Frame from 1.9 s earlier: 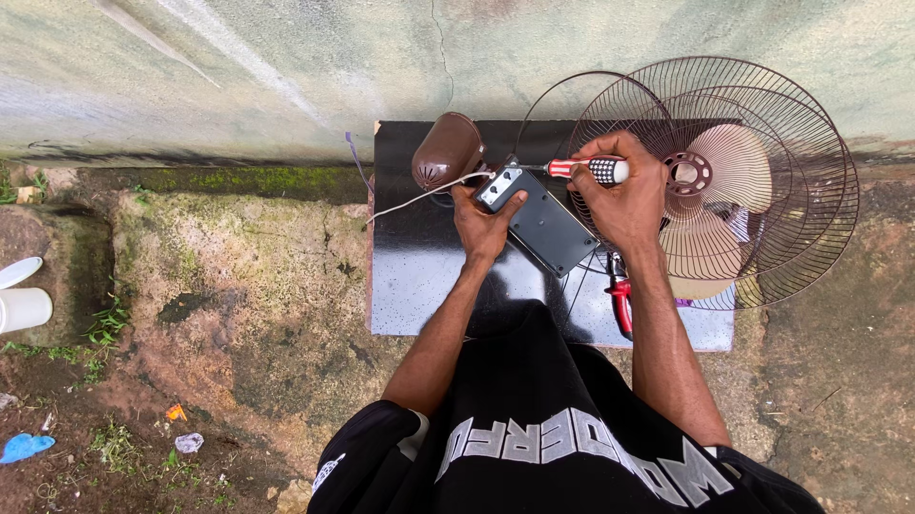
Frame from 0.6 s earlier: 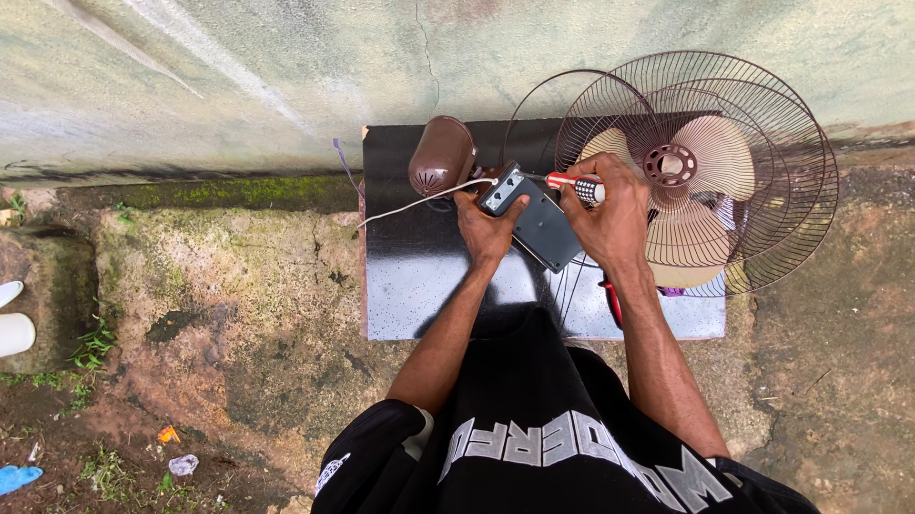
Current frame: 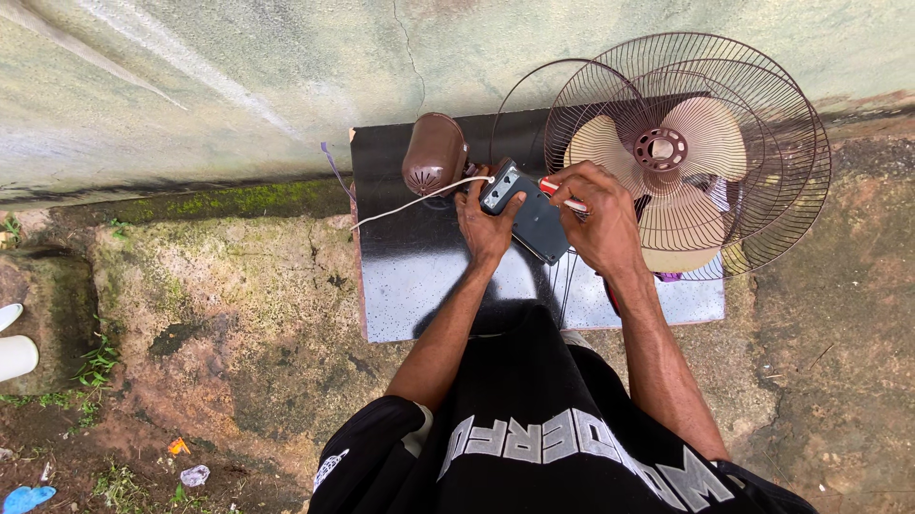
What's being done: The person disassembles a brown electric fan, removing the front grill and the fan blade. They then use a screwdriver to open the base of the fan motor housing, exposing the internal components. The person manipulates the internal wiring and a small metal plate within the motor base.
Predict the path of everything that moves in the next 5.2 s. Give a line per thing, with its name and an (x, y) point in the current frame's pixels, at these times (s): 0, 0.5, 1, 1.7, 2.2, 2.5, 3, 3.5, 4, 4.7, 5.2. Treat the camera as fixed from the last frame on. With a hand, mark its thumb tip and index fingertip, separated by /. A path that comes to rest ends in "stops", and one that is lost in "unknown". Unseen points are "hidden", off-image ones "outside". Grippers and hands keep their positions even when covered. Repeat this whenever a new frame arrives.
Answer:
left hand: (528, 198)/(483, 172) (524, 202)/(485, 177) (525, 202)/(486, 175) (525, 202)/(486, 178) (522, 202)/(486, 178) (524, 203)/(485, 178) (525, 206)/(486, 178) (523, 206)/(477, 182) (518, 197)/(507, 171) (512, 188)/(509, 180) (514, 190)/(510, 181)
right hand: (562, 208)/(556, 202) (568, 182)/(579, 177) (566, 187)/(578, 185) (559, 196)/(569, 193) (567, 189)/(583, 195) (572, 191)/(585, 195) (549, 208)/(561, 193) (556, 193)/(566, 195) (547, 214)/(549, 186) (550, 209)/(572, 211) (558, 207)/(567, 196)

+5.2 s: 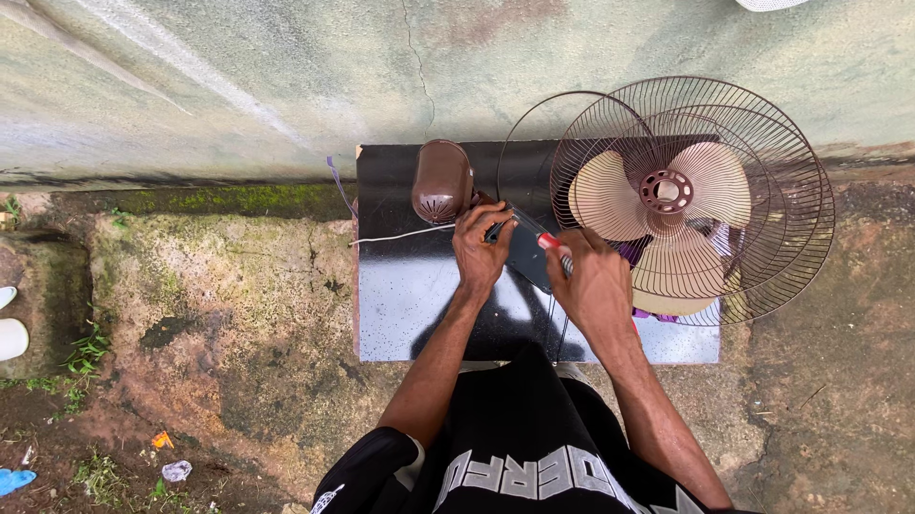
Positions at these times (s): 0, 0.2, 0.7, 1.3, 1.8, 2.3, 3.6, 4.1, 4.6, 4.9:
screwdriver with stars-and-stripes handle: (549, 243) (548, 248) (547, 235) (556, 236) (561, 237) stops
right hand: (555, 251)/(564, 240) (531, 258)/(559, 223) (553, 233)/(567, 223) (549, 242)/(570, 224) (564, 246)/(573, 229) (567, 246)/(577, 230) (577, 242)/(585, 230) (576, 242)/(584, 231) (566, 246)/(575, 233) (568, 243)/(578, 230)

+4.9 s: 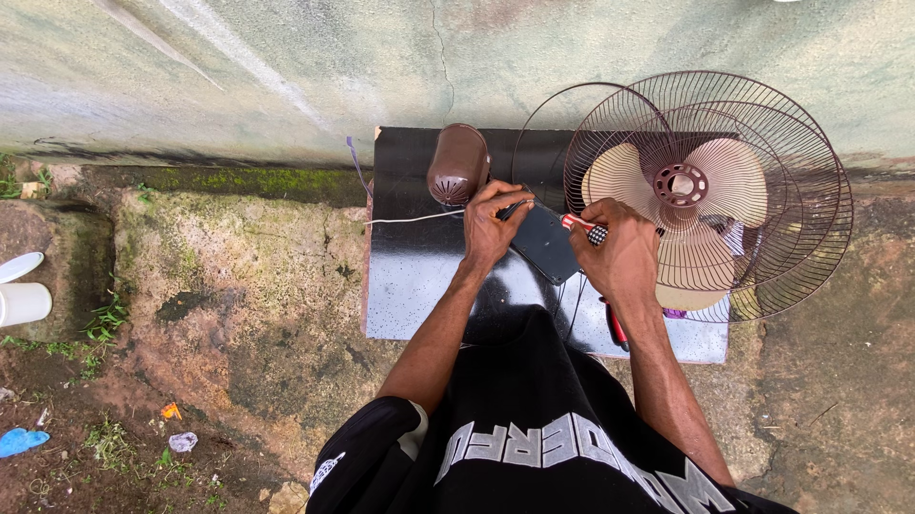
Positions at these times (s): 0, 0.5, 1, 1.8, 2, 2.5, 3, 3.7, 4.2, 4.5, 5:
screwdriver with stars-and-stripes handle: (575, 224) (576, 224) (576, 227) (573, 232) (569, 236) (540, 239) (522, 247) (496, 241) (473, 265) (459, 293) (452, 299)
brown fan motor housing with base: (512, 210) (512, 210) (511, 211) (509, 213) (510, 215) (503, 221) (486, 217) (466, 207) stops
left hand: (531, 209)/(530, 195) (529, 209)/(532, 196) (530, 211)/(536, 198) (528, 215)/(517, 210) (528, 221)/(518, 217) (507, 244)/(491, 251) (480, 246)/(469, 254) (454, 245)/(462, 254) (453, 250)/(458, 249) (450, 249)/(453, 248) (457, 256)/(459, 248)
right hand: (579, 228)/(589, 216) (580, 227)/(591, 216) (580, 231)/(588, 220) (577, 239)/(585, 225) (573, 240)/(580, 228) (540, 252)/(542, 252) (501, 257)/(509, 263) (477, 250)/(482, 253) (463, 279)/(466, 272) (449, 305)/(455, 301) (445, 309)/(448, 299)

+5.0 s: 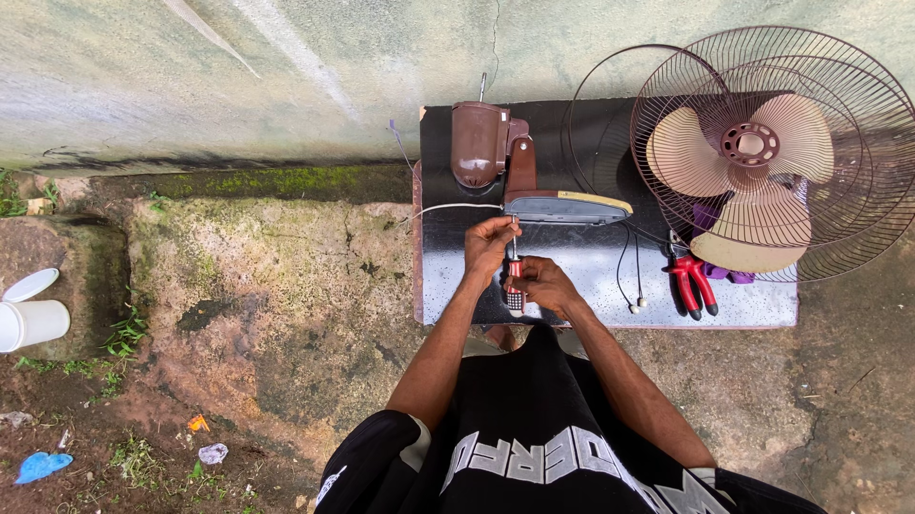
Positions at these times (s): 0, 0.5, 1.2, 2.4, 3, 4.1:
left hand: (516, 229)/(515, 220) (515, 225)/(513, 221) (509, 207)/(501, 193) stops

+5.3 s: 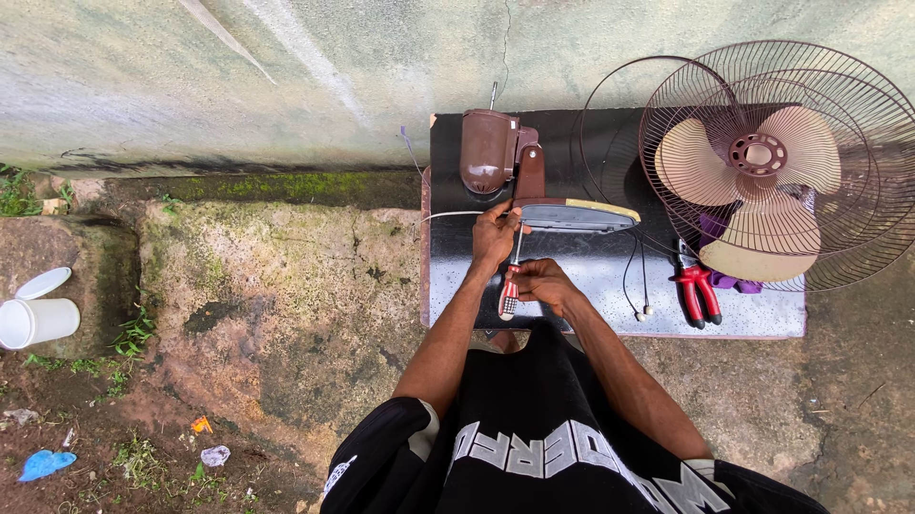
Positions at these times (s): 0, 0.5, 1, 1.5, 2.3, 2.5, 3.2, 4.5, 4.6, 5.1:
left hand: (521, 209)/(514, 199) (524, 210)/(518, 200) (523, 211)/(516, 201) (522, 210)/(514, 198) (529, 227)/(510, 195) (532, 236)/(508, 197) (531, 229)/(520, 234) (527, 234)/(520, 239) (528, 233)/(522, 239) (523, 231)/(528, 239)

